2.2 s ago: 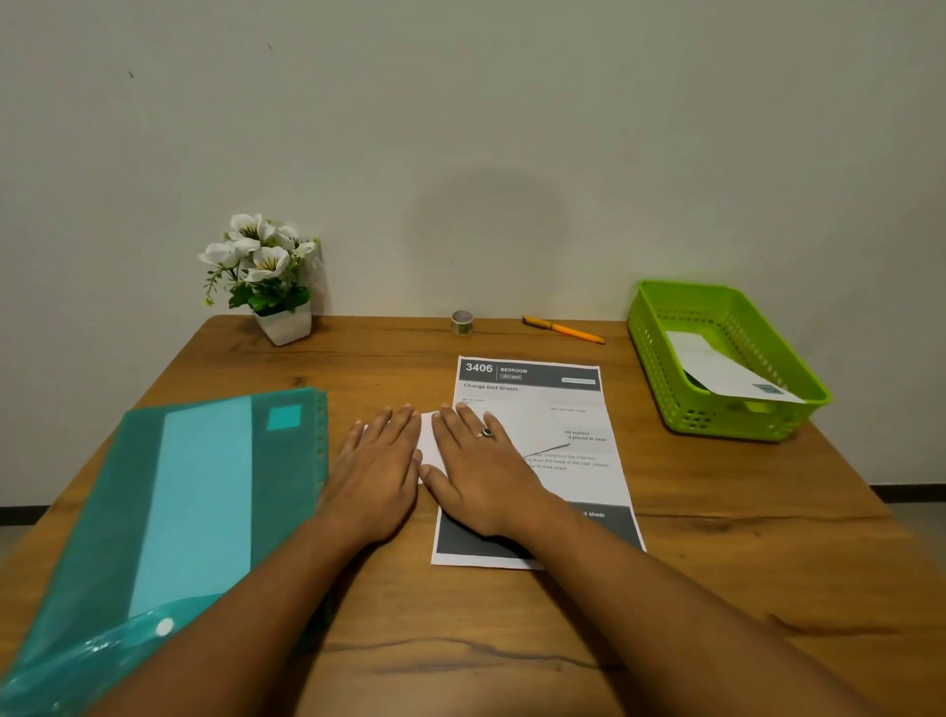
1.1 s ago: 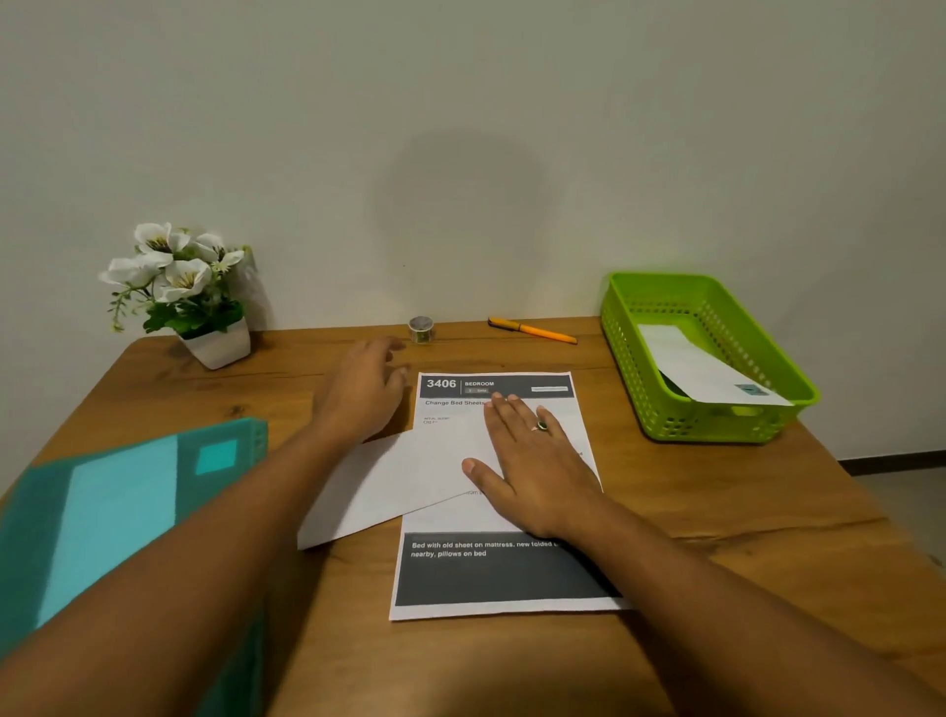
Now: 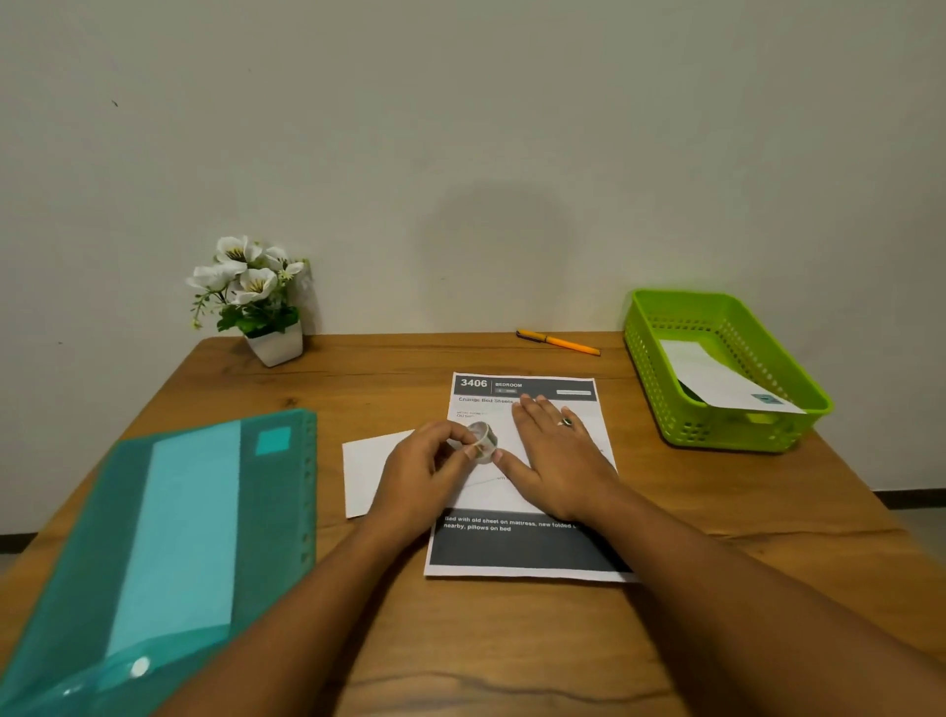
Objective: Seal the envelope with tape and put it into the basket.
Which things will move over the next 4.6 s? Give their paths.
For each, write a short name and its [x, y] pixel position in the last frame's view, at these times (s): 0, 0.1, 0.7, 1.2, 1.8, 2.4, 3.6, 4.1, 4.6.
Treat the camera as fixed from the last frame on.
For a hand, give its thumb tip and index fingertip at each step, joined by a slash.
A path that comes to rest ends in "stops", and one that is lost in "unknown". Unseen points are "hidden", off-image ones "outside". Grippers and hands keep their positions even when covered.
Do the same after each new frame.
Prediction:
small tape roll: [479, 441] [477, 439] [473, 444] [475, 448] [476, 447] [474, 447] hidden [427, 364] [427, 364]
left hand: [475, 445]/[476, 447] [474, 447]/[475, 448] [477, 452]/[474, 451] [474, 452]/[474, 452] [483, 455]/[475, 452] [473, 458]/[471, 455] [452, 359]/[450, 349] [507, 432]/[511, 437] [499, 433]/[503, 444]
right hand: [496, 446]/[515, 398] [496, 450]/[514, 410] [489, 457]/[489, 446] [491, 453]/[492, 450] [499, 452]/[498, 455] [513, 436]/[516, 445] [518, 424]/[526, 446] [516, 425]/[523, 445] [512, 435]/[513, 442]

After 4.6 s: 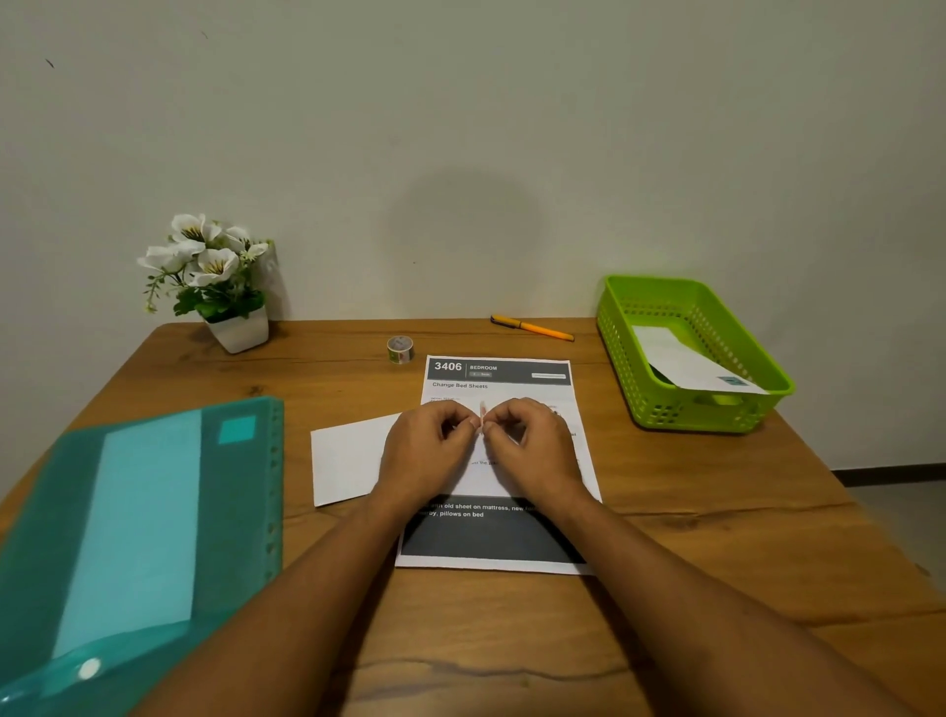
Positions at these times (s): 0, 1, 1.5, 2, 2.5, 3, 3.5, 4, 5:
left hand: [472, 418]/[476, 429] [475, 412]/[475, 429] [479, 426]/[468, 404] [479, 424]/[469, 399] stops
right hand: [485, 419]/[486, 426] [498, 415]/[500, 426] [507, 400]/[510, 414] [493, 400]/[503, 411] [489, 402]/[500, 409] [488, 400]/[499, 406] [486, 402]/[502, 398] [479, 395]/[503, 396] [500, 392]/[509, 394]

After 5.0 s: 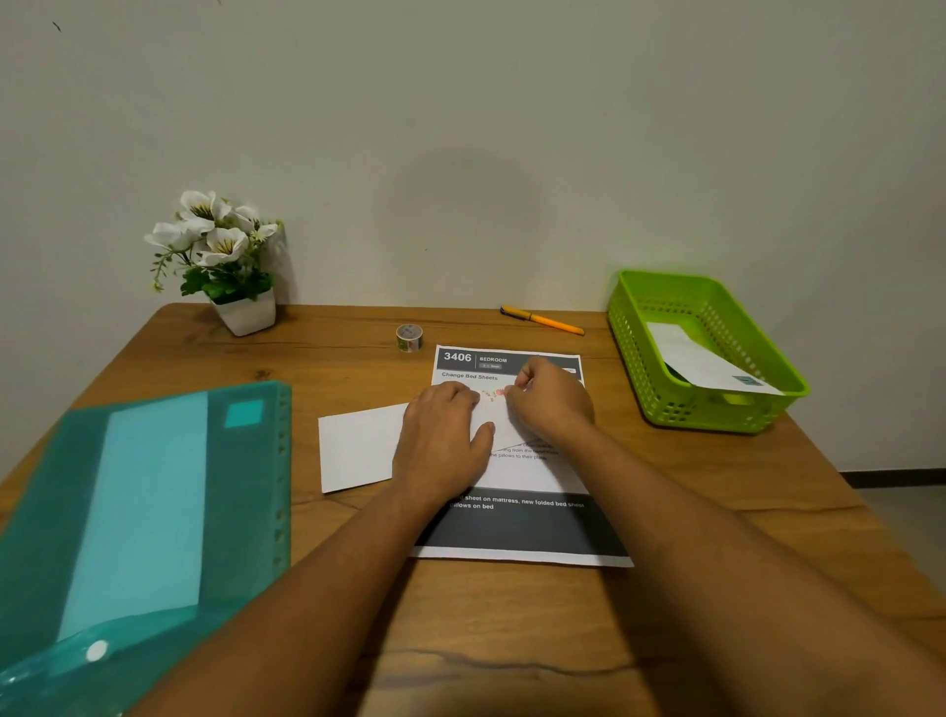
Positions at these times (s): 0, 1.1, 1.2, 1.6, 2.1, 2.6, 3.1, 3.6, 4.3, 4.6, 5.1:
white envelope: [381, 441] [381, 441] [381, 441] [381, 441] [381, 441] [381, 441] [381, 441] [439, 432] [447, 405] [467, 378] [585, 339]
piece of patterned tape: [497, 393] hidden hidden [496, 394] [496, 394] [496, 394] [496, 394] [496, 394] [531, 377] [555, 360] [683, 348]
left hand: [490, 416]/[474, 385] [487, 417]/[472, 388] [487, 418]/[471, 387] [488, 416]/[470, 386] [486, 416]/[471, 387] [487, 416]/[470, 383] [492, 417]/[473, 385] [379, 450]/[332, 407] [346, 380]/[341, 370] [349, 395]/[352, 379] [471, 322]/[469, 318]
right hand: [511, 384]/[519, 386] [499, 412]/[488, 398] [503, 412]/[490, 401] [503, 409]/[508, 394] [499, 411]/[508, 396] [500, 412]/[487, 389] [500, 418]/[517, 396] [489, 429]/[516, 401] [543, 395]/[552, 390] [579, 383]/[582, 385] [710, 378]/[724, 380]

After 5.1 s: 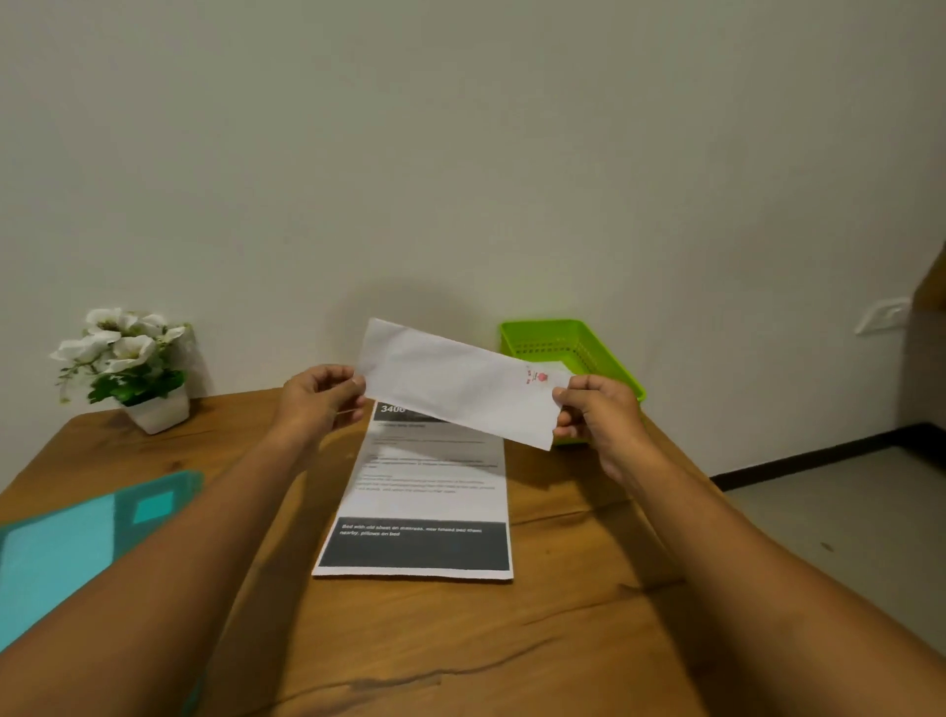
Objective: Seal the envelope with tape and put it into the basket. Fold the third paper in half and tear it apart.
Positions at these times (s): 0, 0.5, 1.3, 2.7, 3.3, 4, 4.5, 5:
white envelope: [460, 383] [578, 373] [570, 381] stops
printed paper sheet: [430, 469] [430, 469] [430, 469] [405, 530] [400, 533] [392, 533] [394, 523] [395, 542]
piece of patterned tape: [537, 377] [631, 395] [613, 391] stops
left hand: [359, 384]/[359, 381] [504, 359]/[496, 354] [435, 445]/[427, 422] [395, 474]/[383, 435] [344, 467]/[317, 431] [355, 483]/[327, 394] [369, 469]/[366, 428] [373, 500]/[369, 489]
right hand: [556, 397]/[564, 396] [639, 415]/[640, 410] [565, 398]/[579, 419] [415, 463]/[438, 419] [406, 470]/[427, 410] [403, 483]/[405, 401] [396, 477]/[401, 427] [379, 496]/[398, 488]

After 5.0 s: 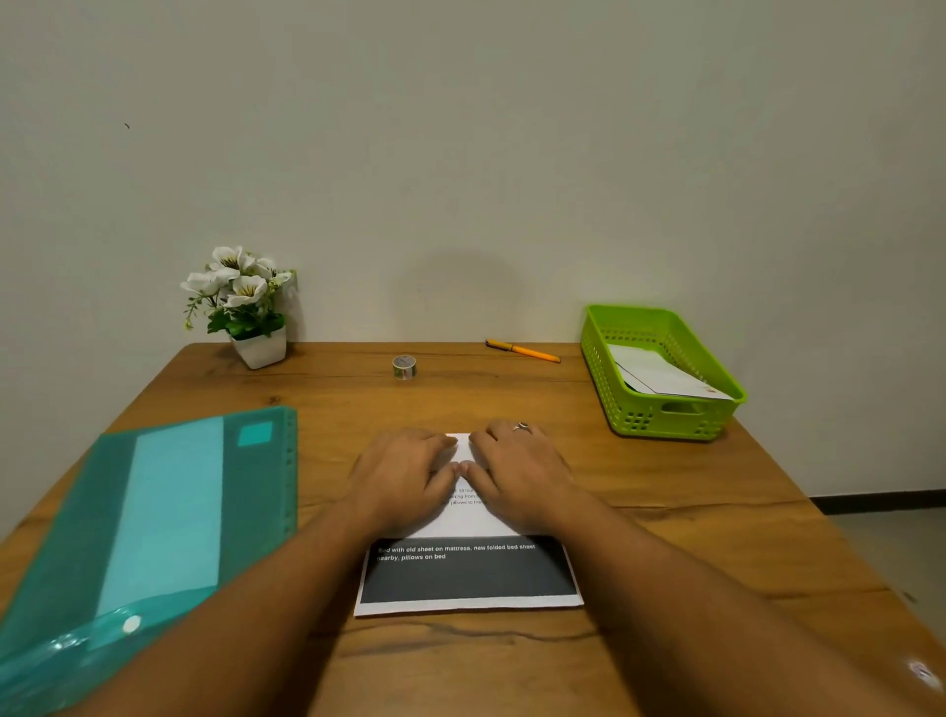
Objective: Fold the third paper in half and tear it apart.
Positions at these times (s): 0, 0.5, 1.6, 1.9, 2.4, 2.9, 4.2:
printed paper sheet: [467, 504] [464, 497] [473, 494] [476, 500] [476, 484] [468, 483] [468, 465]
left hand: [457, 460]/[451, 449] [453, 441]/[462, 411] [442, 457]/[438, 422] [441, 463]/[441, 416] [457, 446]/[455, 385] [459, 443]/[451, 394] [453, 455]/[448, 426]
right hand: [463, 458]/[479, 453] [471, 447]/[464, 419] [473, 449]/[499, 413] [469, 454]/[476, 411] [449, 456]/[456, 369] [454, 435]/[459, 361] [484, 453]/[500, 428]

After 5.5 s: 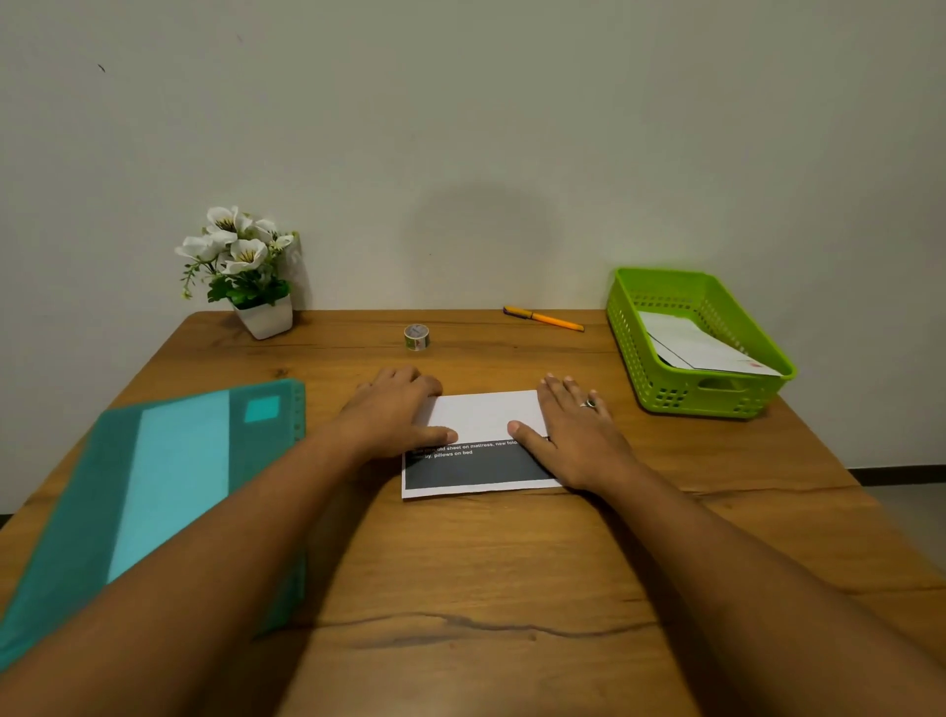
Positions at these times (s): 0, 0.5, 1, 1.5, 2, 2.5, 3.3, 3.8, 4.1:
printed paper sheet: [483, 441] [492, 441] [477, 444] [486, 434] [479, 414] [485, 418] [491, 415] [487, 426] [489, 430]
left hand: [455, 432]/[442, 385] [457, 438]/[450, 385] [473, 426]/[464, 360] [433, 429]/[428, 378] [441, 417]/[442, 400] [461, 418]/[459, 385] [466, 423]/[432, 384] [462, 441]/[429, 405] [429, 406]/[432, 392]
right hand: [516, 420]/[543, 378] [502, 430]/[534, 381] [471, 432]/[472, 348] [541, 427]/[536, 366] [531, 423]/[527, 407] [510, 418]/[516, 402] [535, 415]/[557, 377] [521, 432]/[554, 381] [524, 437]/[564, 384]

